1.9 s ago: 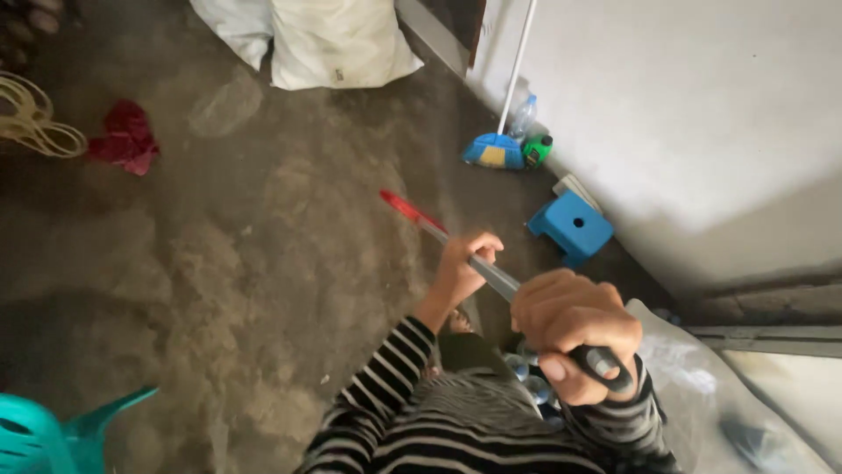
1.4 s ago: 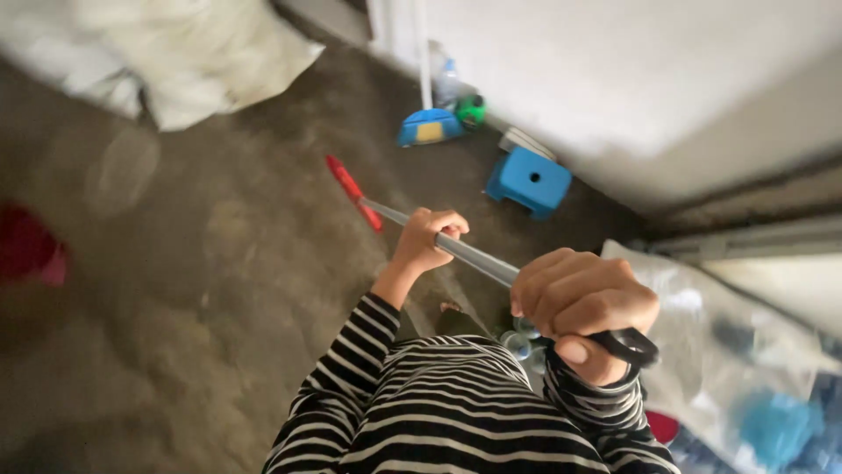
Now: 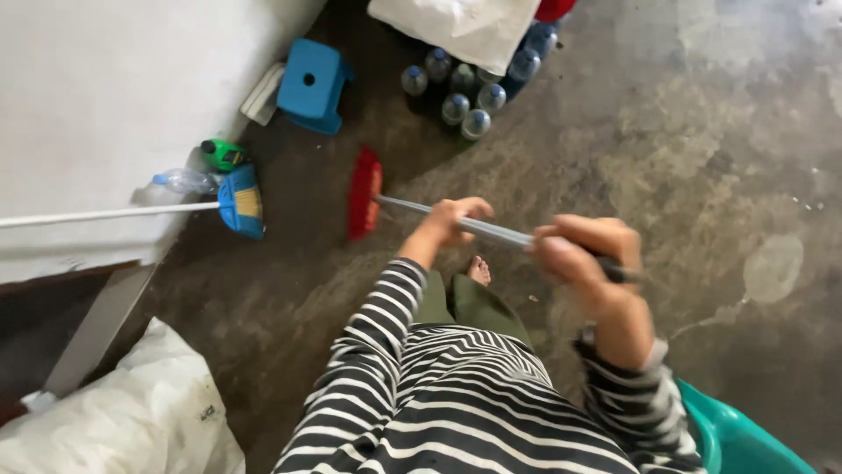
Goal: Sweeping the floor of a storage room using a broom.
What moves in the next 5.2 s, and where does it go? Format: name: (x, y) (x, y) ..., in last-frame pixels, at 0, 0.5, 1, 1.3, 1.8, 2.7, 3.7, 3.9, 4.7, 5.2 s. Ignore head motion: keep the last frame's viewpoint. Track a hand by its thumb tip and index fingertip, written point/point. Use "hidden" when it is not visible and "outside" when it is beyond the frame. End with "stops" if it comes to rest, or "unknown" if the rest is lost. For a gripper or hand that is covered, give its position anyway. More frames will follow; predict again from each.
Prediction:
red broom with grey handle: (463, 224) (418, 210) (618, 235) (616, 251) (664, 239) (694, 167) (832, 45) outside outside outside
left hand: (471, 234)/(485, 212) (422, 221)/(430, 189) (599, 234)/(616, 224) (569, 252)/(594, 205) (633, 235)/(654, 221) (647, 226)/(682, 223) (738, 101)/(750, 91) (773, 41)/(791, 28) outside outside
right hand: (552, 249)/(540, 243) (513, 242)/(504, 234) (731, 297)/(719, 292) outside (802, 273)/(791, 267) outside outside outside outside outside

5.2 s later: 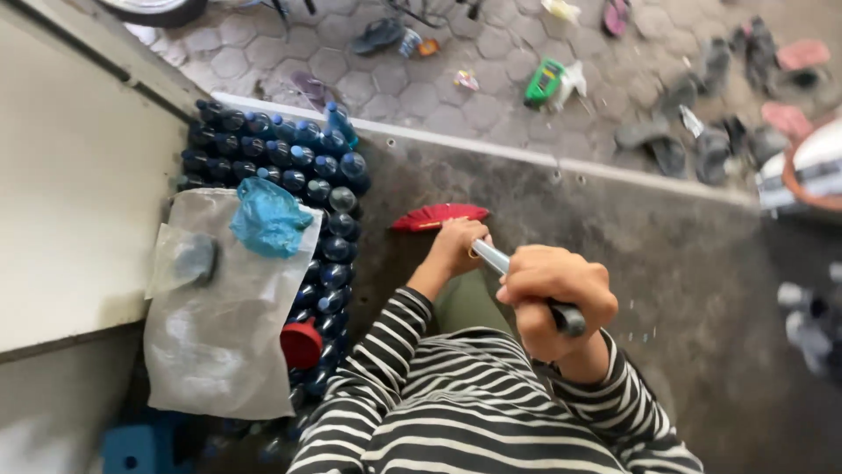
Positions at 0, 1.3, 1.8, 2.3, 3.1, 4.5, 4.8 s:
red broom with grey handle: (479, 248) (551, 413) (571, 252) (609, 143) (608, 71) (479, 257) (456, 224)
left hand: (485, 250)/(483, 246) (511, 372)/(507, 382) (524, 235)/(526, 244) (538, 155)/(532, 168) (543, 88)/(532, 87) (475, 235)/(468, 230) (462, 192)/(451, 188)
right hand: (523, 293)/(511, 286) (637, 305)/(623, 294) (738, 243)/(739, 251) outside (719, 150)/(710, 153) (474, 387)/(472, 379) (536, 281)/(536, 261)

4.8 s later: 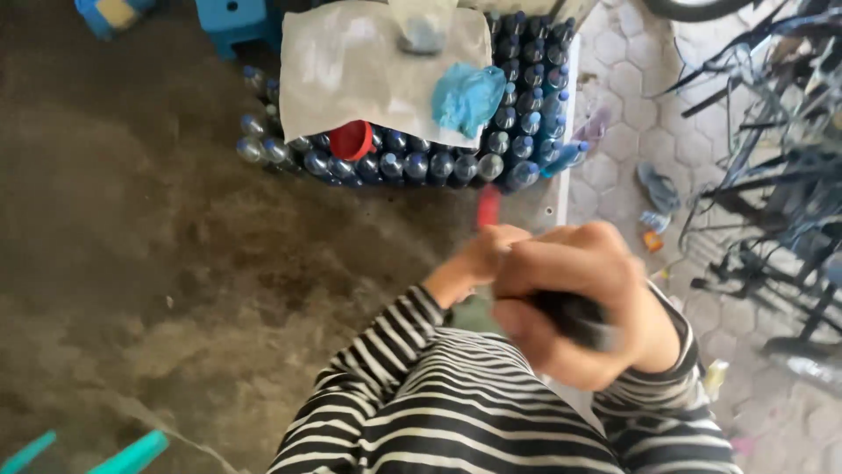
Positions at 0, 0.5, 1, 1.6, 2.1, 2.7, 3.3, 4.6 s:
red broom with grey handle: (508, 253) (437, 245) (600, 261) (635, 258) (245, 249) outside outside outside
left hand: (528, 271)/(531, 259) (424, 232)/(428, 232) (579, 267)/(591, 265) (624, 237)/(629, 232) (298, 195)/(308, 185) (94, 163)/(68, 142) outside outside
right hand: (495, 299)/(512, 301) (562, 229)/(564, 249) (714, 232)/(715, 255) (555, 285)/(576, 250) (110, 258)/(129, 255) outside outside outside

